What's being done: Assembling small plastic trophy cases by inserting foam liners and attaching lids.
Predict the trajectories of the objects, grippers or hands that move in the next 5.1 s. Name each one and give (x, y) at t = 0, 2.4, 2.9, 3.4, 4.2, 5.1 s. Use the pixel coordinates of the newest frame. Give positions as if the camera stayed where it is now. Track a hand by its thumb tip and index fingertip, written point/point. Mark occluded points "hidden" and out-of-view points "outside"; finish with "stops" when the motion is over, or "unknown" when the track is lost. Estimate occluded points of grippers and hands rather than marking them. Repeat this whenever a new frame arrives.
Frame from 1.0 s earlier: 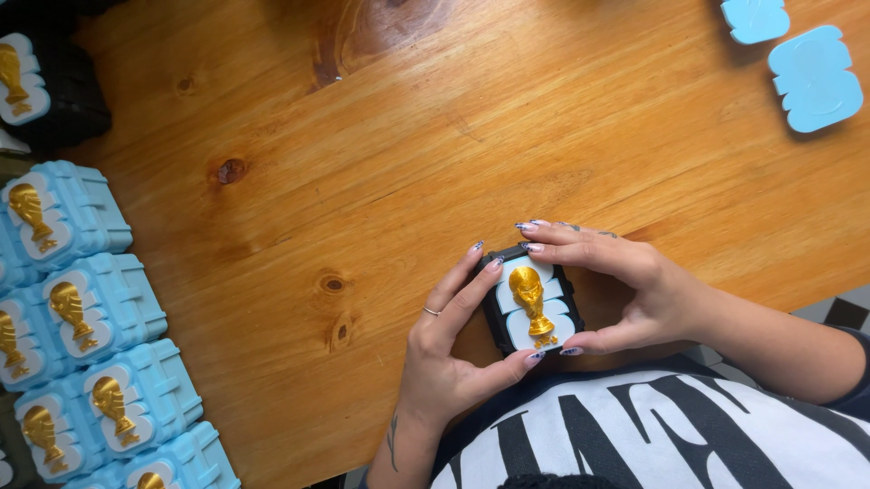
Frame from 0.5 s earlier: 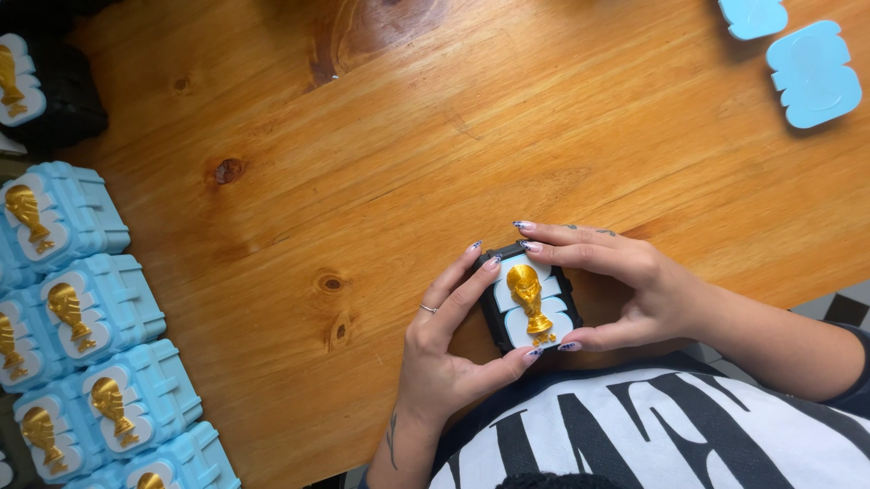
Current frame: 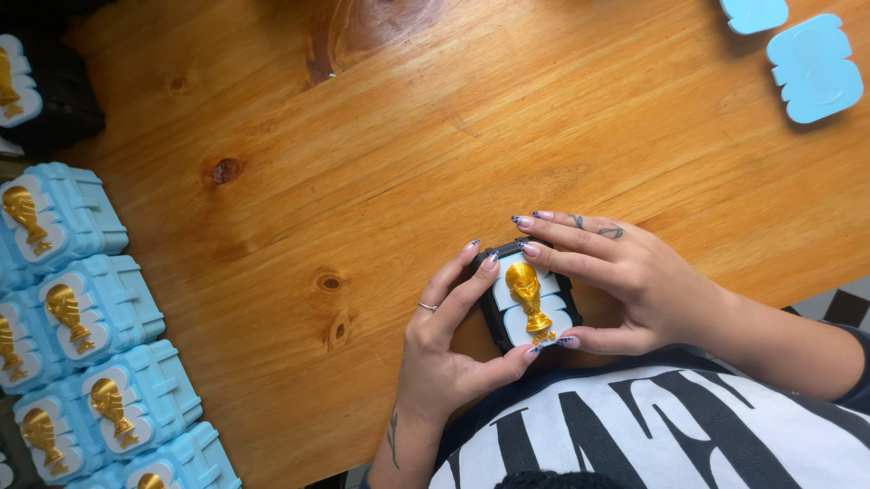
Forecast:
black plastic case: (527, 299) (61, 44) stops
gold trophy plate: (529, 300) (33, 31) stops
black plastic case: hidden outside outside outside (447, 145) (427, 386)
gold trophy plate: hidden outside outside outside outside (309, 434)
right hand: (568, 338)/(527, 250) (492, 172)/(412, 20) outside outside outside (502, 434)/(369, 287)

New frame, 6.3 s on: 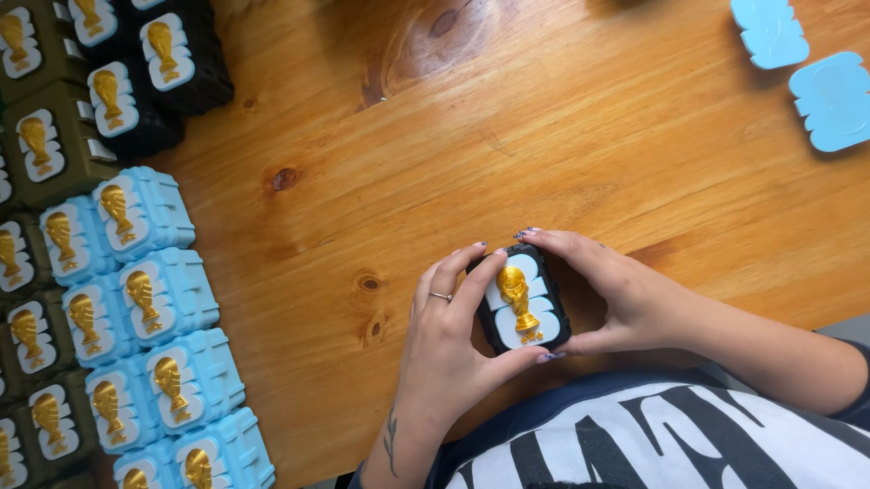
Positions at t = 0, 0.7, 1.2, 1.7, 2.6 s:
left hand: (546, 358)/(499, 256) (542, 364)/(476, 247) (527, 357)/(489, 266) (523, 346)/(490, 265) (487, 313)/(450, 245)
right hand: (559, 351)/(532, 236) (560, 357)/(533, 234) (557, 353)/(529, 252) (559, 350)/(528, 257) (551, 340)/(528, 224)

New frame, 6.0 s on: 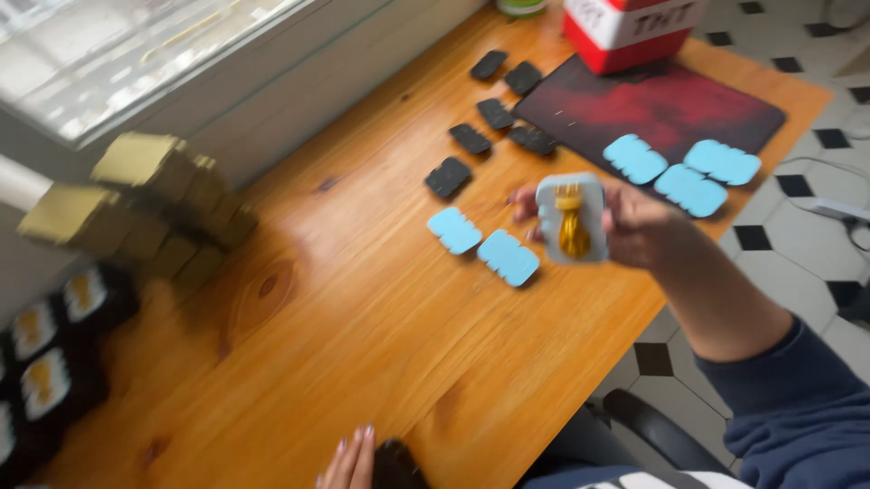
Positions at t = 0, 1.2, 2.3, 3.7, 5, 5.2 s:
black plastic case: (396, 467) outside (325, 488) (349, 484) outside outside
gold trophy plate: (572, 219) outside (346, 483) (358, 482) outside outside
left hand: (373, 474)/(361, 438) outside/(332, 463) outside/(307, 437) outside/(303, 447) outside/(319, 464) outside/(313, 469)
right hand: (606, 220)/(532, 197) outside/(371, 411) outside/(370, 430) outside/(371, 436) outside/(365, 418) outside/(357, 418)

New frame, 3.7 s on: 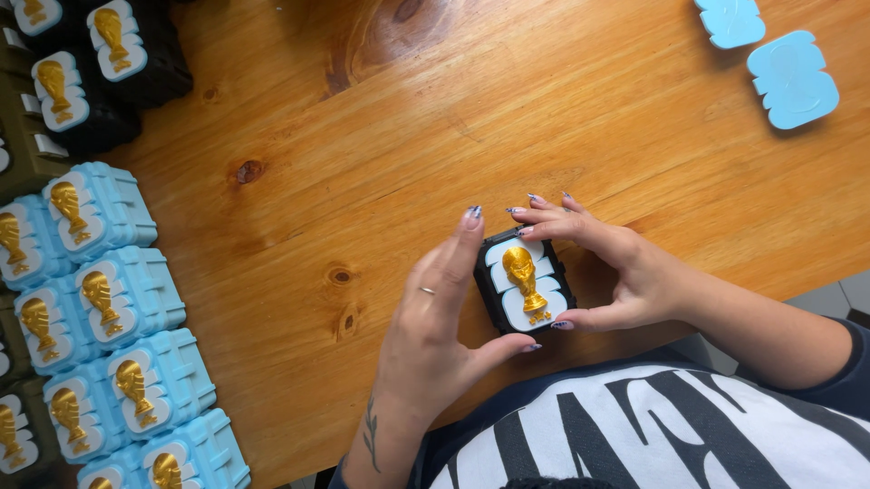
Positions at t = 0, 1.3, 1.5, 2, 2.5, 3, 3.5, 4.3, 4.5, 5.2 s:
black plastic case: (525, 283) (512, 279) (506, 280) (279, 66) (204, 9) outside stops
gold trophy plate: (525, 283) (516, 285) (505, 283) (265, 57) outside outside stops
left hand: (534, 343)/(472, 219) (496, 313)/(451, 243) (511, 326)/(449, 246) (371, 316)/(315, 270) (384, 309)/(337, 266) (170, 89)/(206, 50) outside outside outside (749, 196)/(744, 153)
right hand: (562, 320)/(527, 237) (559, 323)/(532, 215) (547, 319)/(519, 211) (305, 116)/outside (231, 74)/outside (585, 230)/(542, 168) (729, 212)/(745, 210) (711, 194)/(726, 193) (708, 194)/(722, 191) (730, 192)/(740, 192)

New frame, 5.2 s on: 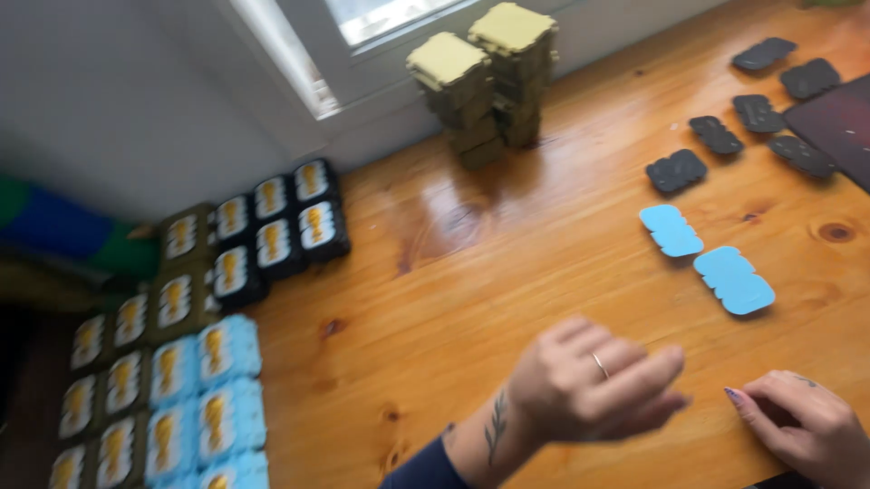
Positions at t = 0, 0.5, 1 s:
left hand: (675, 402)/(657, 371) outside outside
right hand: (733, 397)/(743, 397) (721, 365)/(732, 372) (718, 364)/(708, 341)

